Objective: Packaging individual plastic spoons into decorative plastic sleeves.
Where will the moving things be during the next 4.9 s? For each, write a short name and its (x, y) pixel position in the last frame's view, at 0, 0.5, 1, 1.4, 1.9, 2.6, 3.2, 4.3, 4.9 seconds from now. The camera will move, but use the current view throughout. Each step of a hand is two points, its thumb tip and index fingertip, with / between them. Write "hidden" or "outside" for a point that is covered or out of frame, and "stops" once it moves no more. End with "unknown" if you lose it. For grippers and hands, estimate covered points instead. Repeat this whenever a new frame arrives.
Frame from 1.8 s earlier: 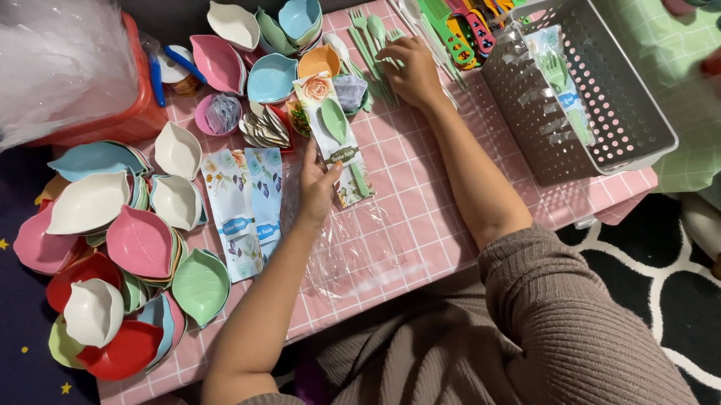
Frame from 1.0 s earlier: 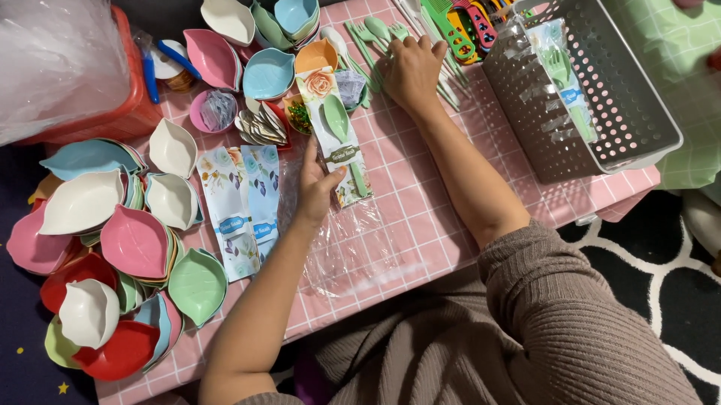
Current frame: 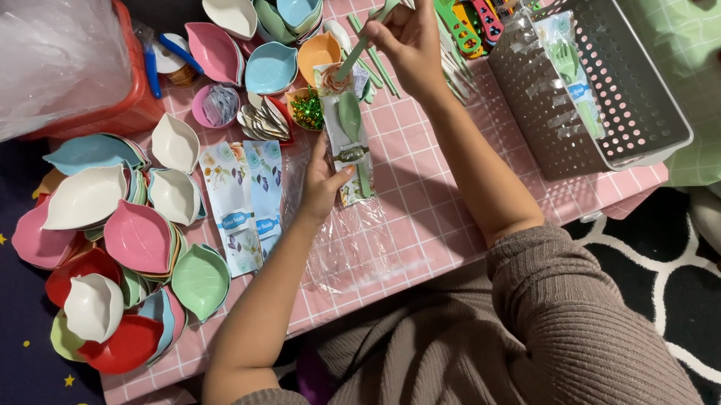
green plastic fork: (365, 42) (347, 61) (341, 104) (344, 120) (345, 133) (347, 141) stops
green plastic chopstick: (377, 61) (377, 61) (377, 61) (377, 61) (377, 61) (377, 61) (377, 61) (376, 44) (389, 43)
right hand: (368, 27)/outside (336, 71)/outside (337, 80)/(320, 51) (332, 75)/(321, 69) (326, 95)/(322, 88) (323, 108)/(326, 105) (327, 106)/(325, 102) (398, 69)/(381, 42) (406, 62)/(399, 46)

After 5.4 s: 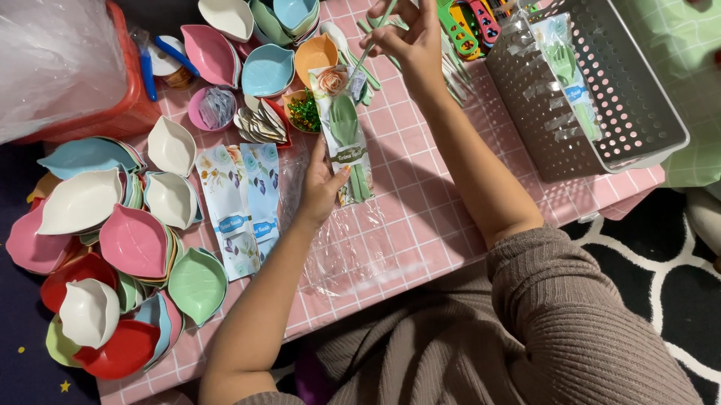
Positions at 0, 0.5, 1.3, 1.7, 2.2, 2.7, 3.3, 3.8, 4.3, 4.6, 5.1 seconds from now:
green plastic chopstick: (373, 42) (346, 43) (322, 57) (331, 69) (336, 81) (335, 92) (336, 129) (336, 137) stops
green plastic chopstick: (388, 55) (388, 55) (388, 55) (388, 55) (388, 55) (388, 55) (388, 55) (388, 55) (388, 55) (388, 55) (379, 41)
left hand: (349, 170)/(327, 129) (354, 171)/(343, 137) (354, 170)/(337, 134) (350, 172)/(335, 138) (353, 175)/(347, 140) (351, 178)/(342, 139) (348, 171)/(336, 138) (345, 170)/(330, 132) (346, 170)/(325, 131) (345, 168)/(323, 131) (348, 169)/(332, 128)
right hand: (373, 30)/outside (342, 71)/outside (341, 99)/(318, 22) (340, 107)/(325, 15) (340, 92)/(323, 23) (338, 92)/(317, 43) (330, 95)/(317, 84) (324, 106)/(318, 95) (340, 60)/(336, 44) (398, 49)/(391, 58) (407, 58)/(401, 41)

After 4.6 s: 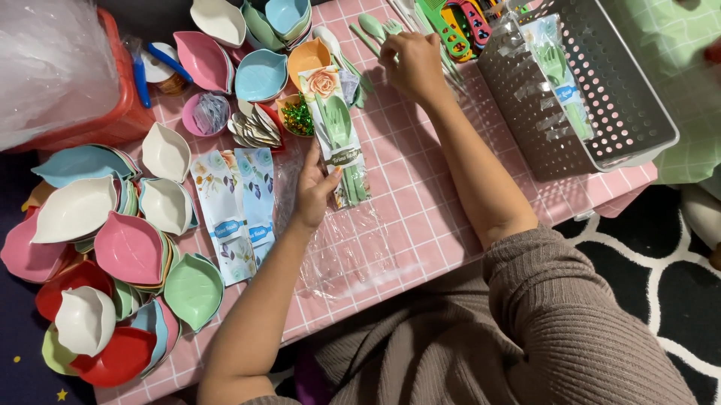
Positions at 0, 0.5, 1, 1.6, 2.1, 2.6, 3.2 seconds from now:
green plastic chopstick: (367, 44) (370, 45) (353, 51) (320, 54) (327, 50) (323, 90) (325, 122)
left hand: (339, 171)/(317, 134) (341, 172)/(326, 132) (344, 173)/(333, 137) (344, 178)/(328, 136) (345, 177)/(330, 138) stops
right hand: (389, 53)/(382, 61) (400, 61)/(393, 44) (350, 44)/(348, 42) (334, 95)/(310, 67) (325, 82)/(323, 83) (322, 98)/(317, 23) (314, 96)/(308, 76)

